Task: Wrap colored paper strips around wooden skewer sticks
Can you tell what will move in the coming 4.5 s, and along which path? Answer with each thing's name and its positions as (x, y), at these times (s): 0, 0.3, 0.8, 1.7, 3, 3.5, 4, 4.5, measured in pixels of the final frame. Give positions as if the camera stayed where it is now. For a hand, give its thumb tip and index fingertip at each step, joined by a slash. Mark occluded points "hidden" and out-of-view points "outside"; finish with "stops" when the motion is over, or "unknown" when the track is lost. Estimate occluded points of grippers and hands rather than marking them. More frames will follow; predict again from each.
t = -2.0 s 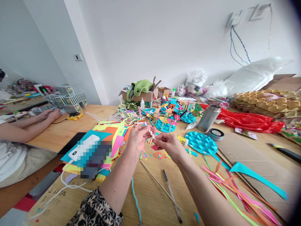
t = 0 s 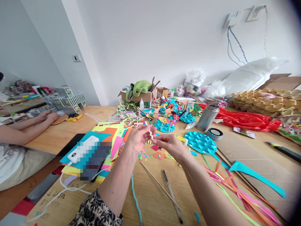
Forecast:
pale pink curled paper strip: (151, 135) (157, 145) (158, 149) (161, 149) (160, 125) (162, 124) (169, 127) (169, 128)
left hand: (153, 126)/(152, 126) (165, 135)/(162, 136) (170, 139)/(166, 142) (173, 142)/(168, 144) (161, 129)/(157, 126) (165, 135)/(163, 135) (165, 133)/(163, 134) (165, 134)/(164, 138)
right hand: (153, 140)/(152, 143) (162, 132)/(161, 132) (163, 134)/(165, 139) (164, 133)/(167, 140) (161, 134)/(162, 137) (164, 132)/(163, 133) (164, 131)/(164, 134) (164, 133)/(165, 139)

